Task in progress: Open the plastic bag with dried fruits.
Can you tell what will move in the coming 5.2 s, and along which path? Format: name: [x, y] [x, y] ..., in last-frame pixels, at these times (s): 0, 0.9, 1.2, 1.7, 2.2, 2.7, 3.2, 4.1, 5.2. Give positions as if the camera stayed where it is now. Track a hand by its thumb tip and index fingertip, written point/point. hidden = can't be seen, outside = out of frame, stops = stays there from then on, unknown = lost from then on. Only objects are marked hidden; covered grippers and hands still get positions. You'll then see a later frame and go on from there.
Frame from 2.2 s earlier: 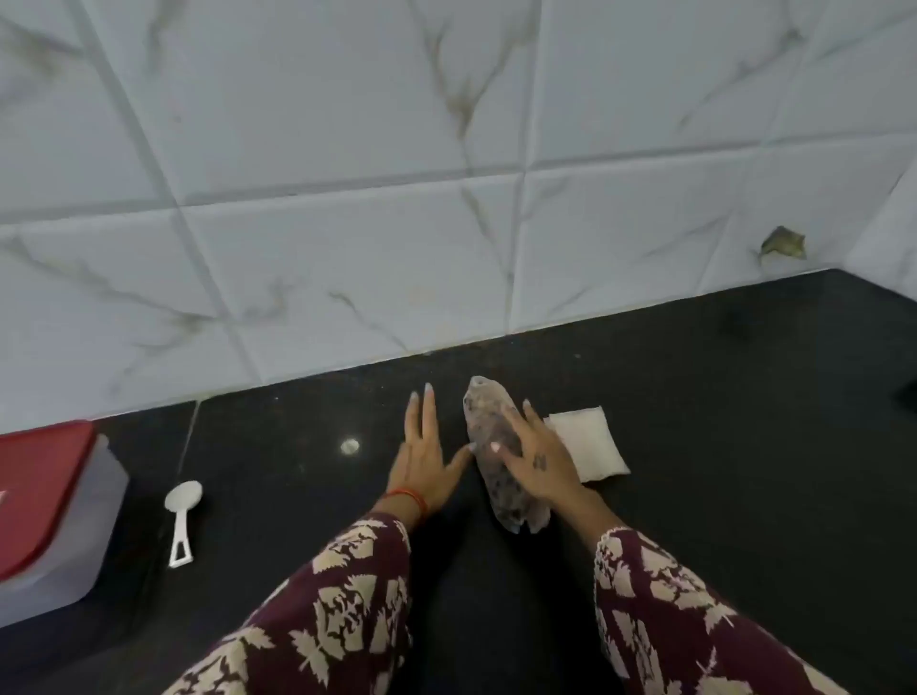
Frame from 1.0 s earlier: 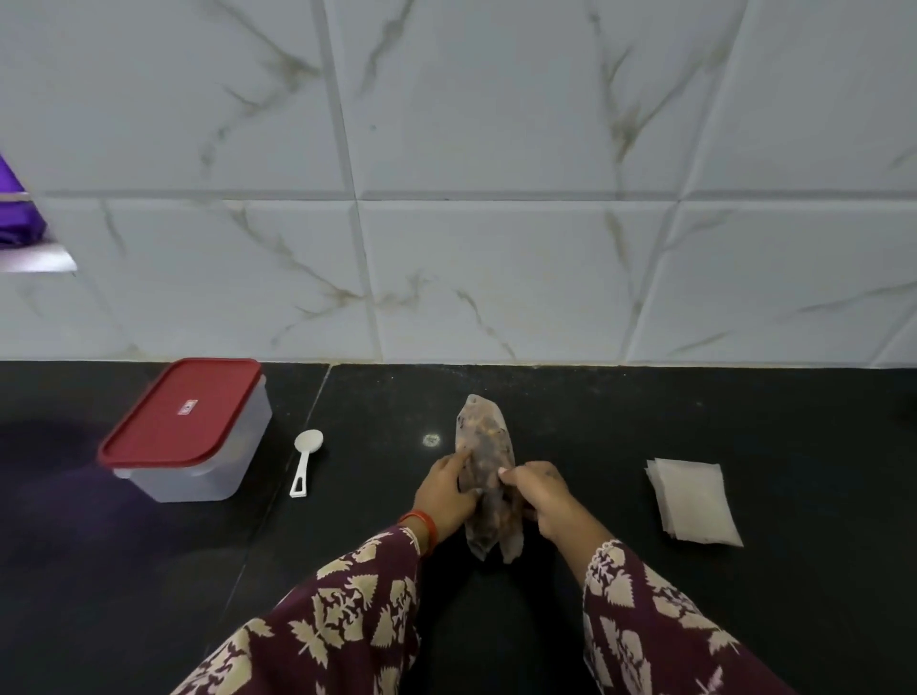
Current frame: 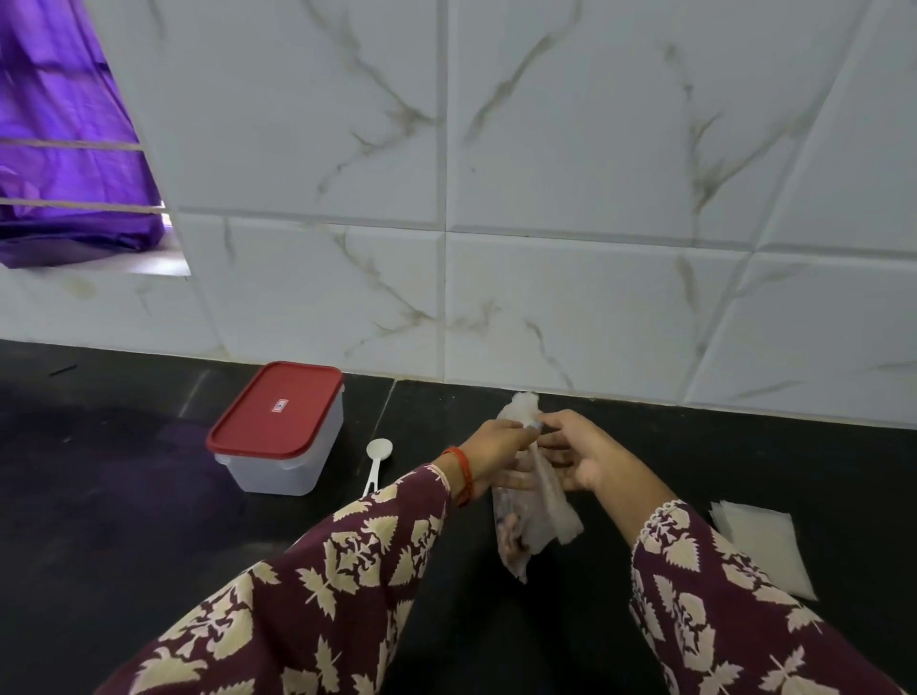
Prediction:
plastic bag of dried fruits: [532, 494] [518, 482] [511, 476] [503, 474] [499, 461] [507, 457] [508, 459] [505, 457] [509, 477]
left hand: [541, 430]/[542, 439] [514, 375]/[521, 403] [530, 378]/[523, 397] [512, 396]/[523, 403] [501, 364]/[476, 350] [486, 376]/[489, 385] [492, 363]/[482, 388] [473, 425]/[484, 421] [462, 436]/[451, 441]
right hand: [530, 418]/[526, 441] [549, 359]/[527, 402] [569, 329]/[540, 381] [518, 395]/[521, 394] [511, 371]/[536, 350] [540, 351]/[544, 368] [549, 360]/[566, 389] [556, 434]/[542, 427] [567, 443]/[585, 458]

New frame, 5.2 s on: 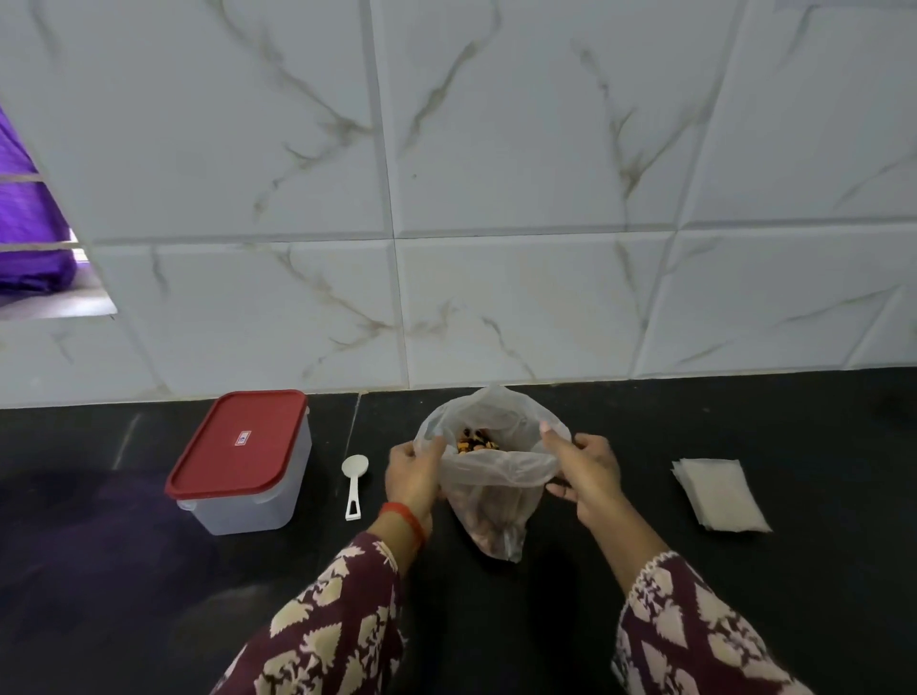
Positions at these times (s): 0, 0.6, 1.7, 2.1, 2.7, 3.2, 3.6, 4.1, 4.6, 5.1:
plastic bag of dried fruits: [491, 470] [496, 469] [492, 478] [492, 467] [494, 467] [495, 476] [497, 486] [498, 482] [504, 493] [503, 488]
left hand: [440, 438]/[429, 445] [426, 403]/[425, 410] [471, 389]/[474, 413] [441, 431]/[449, 435] [453, 463]/[461, 453] [462, 475]/[461, 488] [455, 503]/[462, 485] [464, 471]/[465, 476] [459, 433]/[443, 415] [493, 422]/[480, 420]
right hand: [541, 428]/[559, 440] [552, 409]/[566, 409] [518, 394]/[517, 414] [536, 429]/[528, 428] [539, 470]/[527, 451] [544, 440]/[551, 481] [540, 502]/[532, 488] [540, 453]/[535, 465] [533, 427]/[541, 418] [515, 411]/[518, 425]

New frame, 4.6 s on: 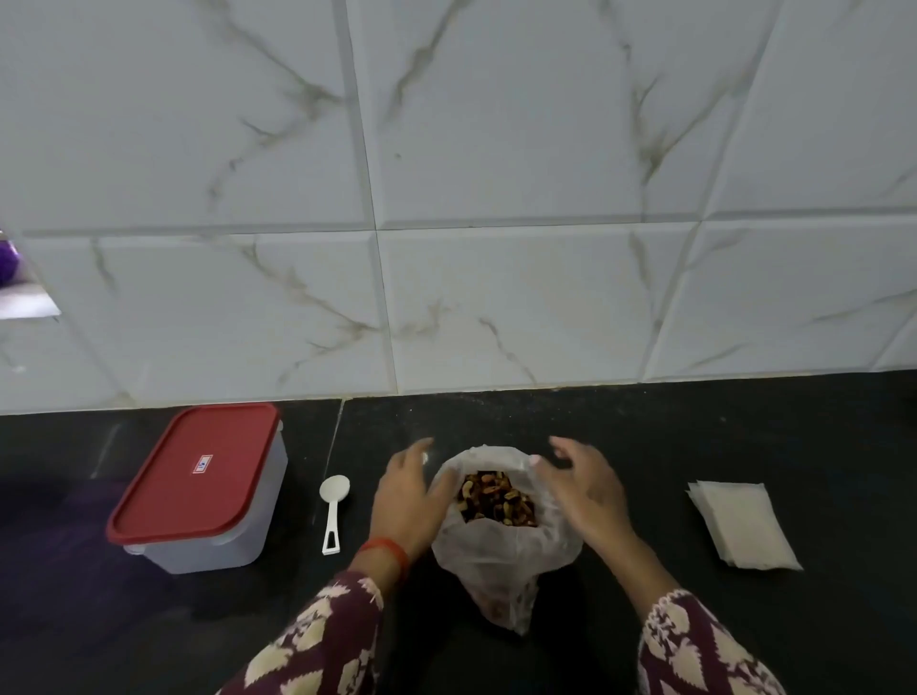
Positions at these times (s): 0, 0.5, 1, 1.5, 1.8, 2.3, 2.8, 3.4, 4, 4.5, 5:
plastic bag of dried fruits: [502, 529] [501, 520] [500, 527] [498, 516] [503, 532] [500, 533] [502, 529] [504, 552] stops
left hand: [451, 460]/[432, 436] [490, 444]/[475, 440] [489, 438]/[486, 457] [460, 494]/[458, 501] [466, 524]/[452, 543] [461, 570]/[465, 543] [454, 530]/[468, 531] [452, 493]/[456, 503] [470, 459]/[475, 480] [469, 466]/[475, 484] [457, 503]/[446, 527]
right hand: [535, 454]/[544, 439] [515, 430]/[517, 444] [519, 446]/[514, 463] [539, 496]/[524, 496] [551, 495]/[564, 529] [547, 572]/[536, 549] [548, 538]/[530, 531] [533, 478]/[525, 501] [509, 465]/[500, 486] [510, 459]/[504, 481] [527, 499]/[540, 519]

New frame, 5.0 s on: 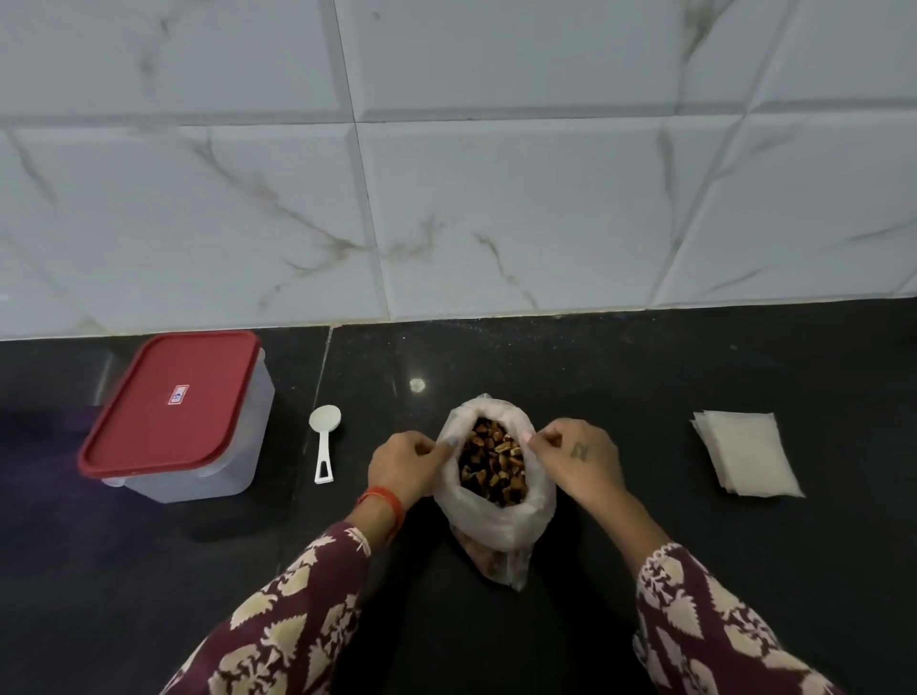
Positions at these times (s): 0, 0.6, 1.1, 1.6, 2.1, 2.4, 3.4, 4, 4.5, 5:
plastic bag of dried fruits: [494, 483] [493, 487] [500, 492] [500, 488] [503, 481] [503, 489] [504, 501] [505, 506] [507, 497] [501, 498]
left hand: [454, 434]/[442, 457] [474, 494]/[464, 503] [464, 524]/[464, 529] [472, 544]/[481, 527] [476, 547]/[490, 521] [475, 562]/[474, 530] [438, 449]/[429, 422] [470, 415]/[467, 394] [478, 400]/[475, 411] [452, 430]/[452, 457]
right hand: [527, 430]/[539, 450] [515, 498]/[528, 501] [533, 503]/[539, 522] [526, 564]/[522, 527] [525, 544]/[523, 507] [542, 562]/[530, 535] [549, 433]/[547, 435] [494, 413]/[501, 411] [498, 396]/[504, 413] [533, 429]/[533, 457]

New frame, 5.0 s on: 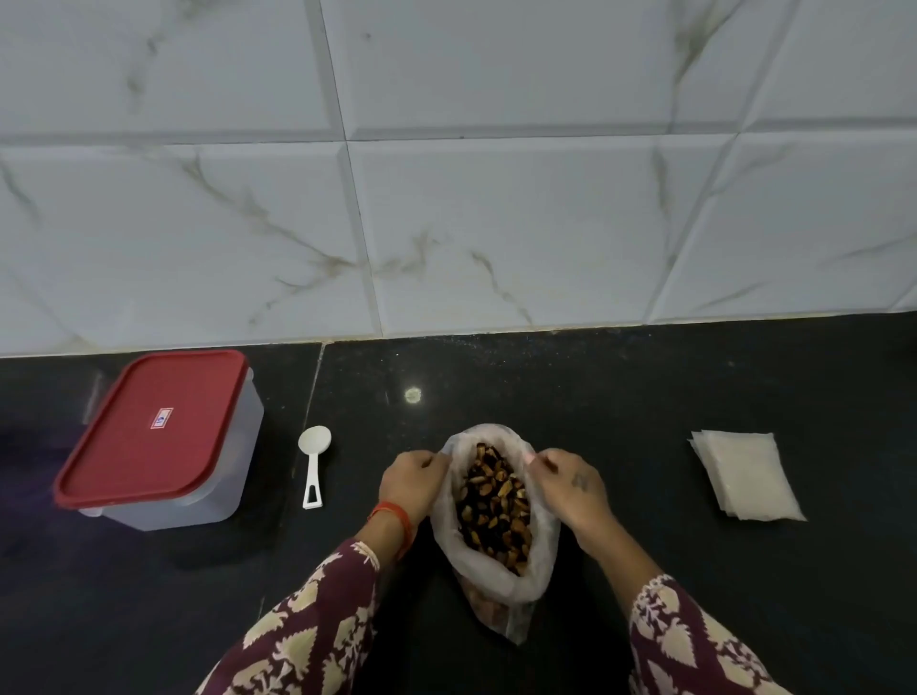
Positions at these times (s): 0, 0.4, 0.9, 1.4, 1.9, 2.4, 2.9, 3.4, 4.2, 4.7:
plastic bag of dried fruits: [496, 523] [501, 518] [497, 505] [498, 527] [498, 528] [503, 520] [502, 523] [504, 525] [509, 519] [625, 493]
left hand: [445, 451]/[445, 481] [438, 445]/[441, 462] [445, 522]/[456, 519] [468, 579]/[472, 561] [471, 568]/[470, 564] [484, 601]/[493, 566] [452, 519]/[459, 531] [456, 494]/[465, 502] [423, 446]/[483, 485] [540, 423]/[599, 461]
right hand: [528, 451]/[529, 479] [545, 444]/[533, 458] [554, 521]/[540, 507] [530, 573]/[536, 538] [525, 570]/[538, 548] [543, 615]/[543, 541] [550, 505]/[546, 496] [549, 482]/[541, 494] [588, 474]/[548, 493] [703, 457]/[655, 475]

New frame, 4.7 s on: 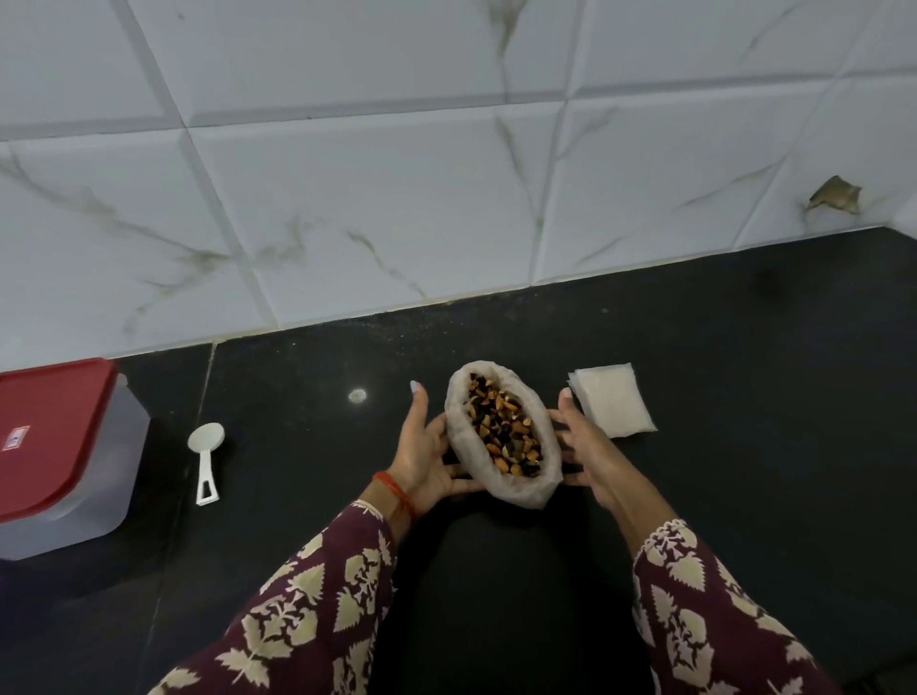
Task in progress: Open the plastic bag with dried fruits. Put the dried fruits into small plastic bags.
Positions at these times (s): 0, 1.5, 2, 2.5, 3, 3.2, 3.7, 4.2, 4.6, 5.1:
plastic bag of dried fruits: [503, 433] [524, 411] stops
small clear plastic bag: hidden [625, 389] [464, 448] [408, 511] [410, 499] stops
white plastic measuring spoon: [206, 459] [206, 459] [206, 459] [206, 459] [206, 459] [211, 458] [274, 458] [509, 439] [560, 438] [564, 423]
left hand: [417, 382]/[478, 409] [620, 322]/[619, 359] [413, 404]/[459, 423] [325, 453]/[340, 480] [172, 433]/[162, 435] [164, 423]/[200, 433] [207, 416]/[264, 430] [464, 390]/[494, 414] [517, 393]/[538, 417] [464, 458]/[387, 422]
right hand: [562, 389]/[531, 413] [643, 386]/[647, 374] [489, 444]/[496, 410] [430, 484]/[443, 453] [212, 455]/[239, 403] [190, 477]/[210, 437] [272, 485]/[282, 425] [511, 458]/[511, 401] [557, 449]/[558, 406] [465, 422]/[465, 387]

